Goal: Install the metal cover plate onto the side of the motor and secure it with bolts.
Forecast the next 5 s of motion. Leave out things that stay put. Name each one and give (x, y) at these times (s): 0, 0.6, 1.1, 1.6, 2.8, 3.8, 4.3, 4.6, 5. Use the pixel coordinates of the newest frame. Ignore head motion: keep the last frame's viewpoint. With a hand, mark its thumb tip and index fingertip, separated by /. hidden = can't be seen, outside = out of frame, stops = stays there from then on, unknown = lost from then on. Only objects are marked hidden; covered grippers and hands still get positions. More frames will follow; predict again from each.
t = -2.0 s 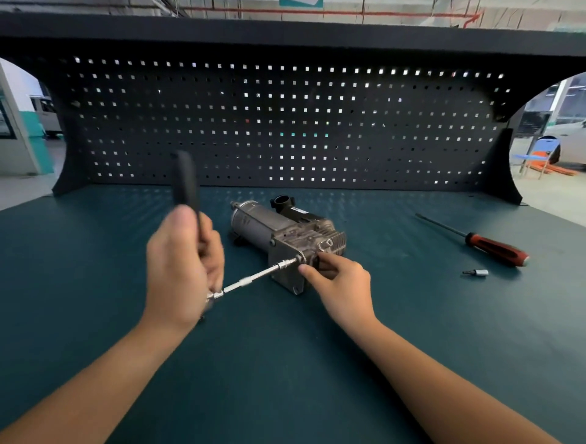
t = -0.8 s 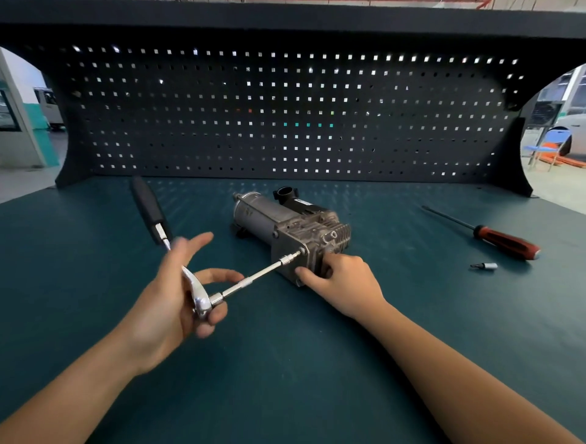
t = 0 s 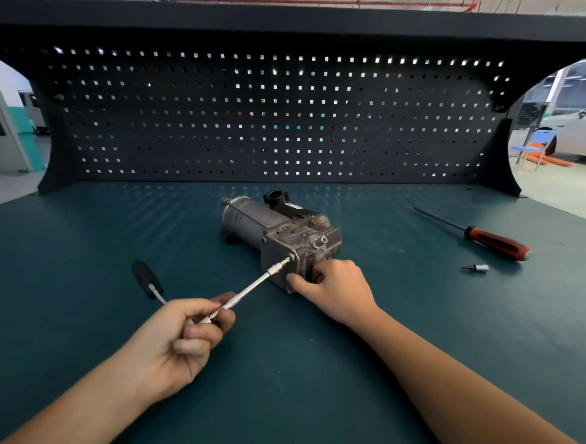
ratchet wrench with black handle and extension: (162, 299) (198, 334) (158, 284) (210, 353) (172, 276) (194, 249) (234, 256) (214, 264) (271, 261)
left hand: (221, 306)/(232, 297) (218, 320)/(243, 294) (218, 283)/(234, 290) (192, 301)/(235, 285) (234, 277)/(254, 277) (171, 200)/(199, 215) (222, 207)/(238, 234) (182, 216)/(209, 235) (278, 214)/(290, 237)
right hand: (288, 273)/(323, 288) (288, 274)/(323, 290) (286, 275)/(323, 290) (287, 274)/(324, 292) (277, 257)/(268, 273) (280, 252)/(265, 273) (294, 248)/(289, 271) (297, 249)/(283, 270) (299, 253)/(297, 278)

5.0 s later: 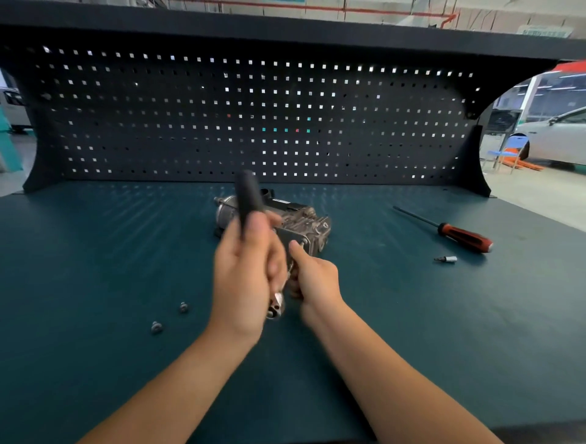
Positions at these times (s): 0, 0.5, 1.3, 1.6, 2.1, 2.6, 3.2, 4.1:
ratchet wrench with black handle and extension: (261, 249) (300, 284) (284, 272) (284, 270) (260, 246) (244, 248) (276, 298) (310, 318)
left hand: (267, 204)/(278, 225) (350, 273)/(340, 267) (309, 270)/(326, 235) (298, 248)/(311, 238) (236, 214)/(277, 239) (235, 202)/(268, 246) (307, 319)/(320, 249) (309, 304)/(313, 264)
right hand: (286, 245)/(284, 267) (288, 253)/(290, 268) (289, 244)/(279, 263) (281, 250)/(280, 261) (285, 241)/(278, 255) (289, 241)/(276, 260) (287, 245)/(278, 267) (290, 240)/(277, 260)

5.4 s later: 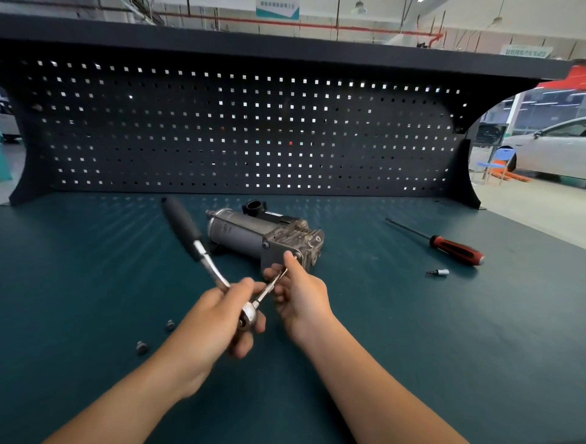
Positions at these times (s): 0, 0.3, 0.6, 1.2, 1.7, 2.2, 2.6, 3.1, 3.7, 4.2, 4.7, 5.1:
ratchet wrench with black handle and extension: (210, 265) (195, 286) (199, 269) (159, 285) (156, 286) (158, 293) (188, 265) (195, 271) (226, 310) (152, 267) (194, 272) (153, 268)
left hand: (248, 277)/(267, 287) (262, 299)/(275, 295) (256, 301)/(270, 271) (238, 288)/(234, 282) (225, 302)/(235, 285) (226, 295)/(229, 283) (223, 287)/(238, 282) (228, 262)/(243, 271) (236, 286)/(240, 253) (220, 278)/(231, 283) (218, 281)/(236, 257) (220, 279)/(228, 281)
right hand: (280, 255)/(268, 268) (281, 260)/(268, 267) (283, 259)/(271, 263) (266, 257)/(253, 263) (250, 255)/(241, 258) (251, 253)/(244, 258) (255, 253)/(240, 257) (247, 248)/(240, 260) (246, 247)/(240, 270) (248, 248)/(235, 262) (254, 248)/(235, 263) (256, 251)/(237, 262)

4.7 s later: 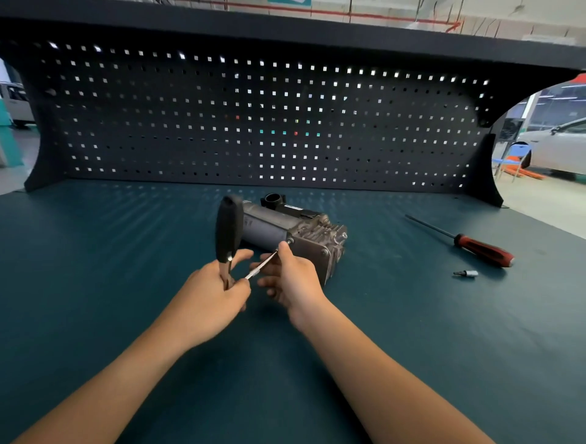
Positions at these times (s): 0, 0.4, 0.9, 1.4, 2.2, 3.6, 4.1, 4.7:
ratchet wrench with black handle and extension: (225, 269) (183, 263) (250, 289) (182, 265) (185, 273) (86, 276) (90, 284) (90, 284)
gray metal motor with cover plate: (287, 231) (287, 231) (287, 231) (287, 231) (287, 231) (286, 234) (280, 241) (284, 245)
left hand: (243, 277)/(263, 253) (246, 275)/(255, 278) (247, 288)/(259, 287) (248, 278)/(262, 264) (253, 283)/(269, 264) (57, 286)/(52, 284) (246, 249)/(245, 250) (295, 305)/(268, 249)
right hand: (278, 243)/(259, 258) (279, 247)/(261, 258) (278, 251)/(263, 259) (275, 244)/(260, 256) (275, 244)/(266, 247) (302, 251)/(326, 223) (268, 268)/(301, 254) (321, 249)/(320, 255)

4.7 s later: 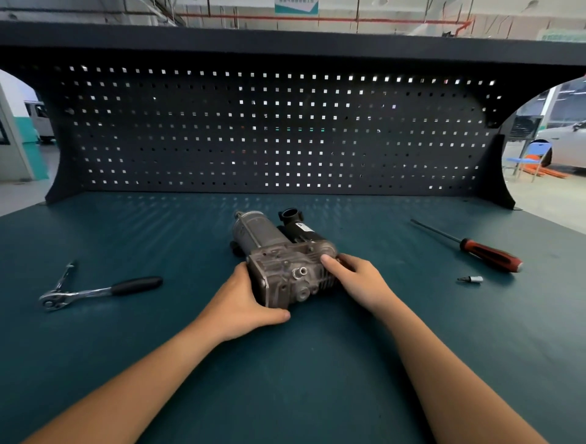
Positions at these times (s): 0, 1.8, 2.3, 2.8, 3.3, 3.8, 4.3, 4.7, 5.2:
gray metal motor with cover plate: (283, 253) hidden (323, 223) (315, 220) (315, 222) (312, 222) (313, 237) (314, 243) (310, 242)

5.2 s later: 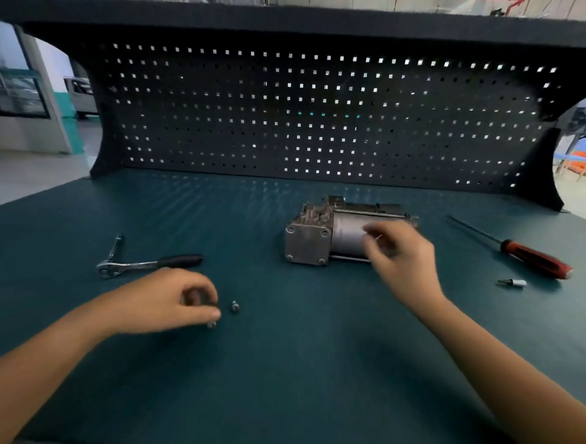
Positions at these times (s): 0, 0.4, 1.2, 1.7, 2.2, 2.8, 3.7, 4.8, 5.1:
ratchet wrench with black handle and extension: (146, 265) (146, 265) (146, 265) (146, 265) (146, 265) (146, 265) (148, 265) (244, 250) (215, 248)
small silver bolt: (211, 323) (211, 319) (259, 287) (275, 260) (290, 235) (289, 231) (289, 230) hidden hidden
small silver bolt: (234, 307) (228, 307) hidden hidden hidden hidden hidden (326, 275) (326, 275)
left hand: (221, 318)/(218, 314) (216, 320)/(218, 322) (266, 295)/(273, 282) (280, 222)/(274, 226) (285, 239)/(290, 234) (289, 232)/(283, 237) (124, 258)/(103, 268) (233, 225)/(232, 209) (212, 215)/(246, 227)
right hand: (367, 238)/(364, 229) (226, 304)/(223, 297) (315, 273)/(314, 274) (308, 261)/(319, 250) (299, 262)/(305, 255) (298, 264)/(301, 257) (289, 268)/(287, 266) (266, 162)/(262, 193) (252, 149)/(253, 186)

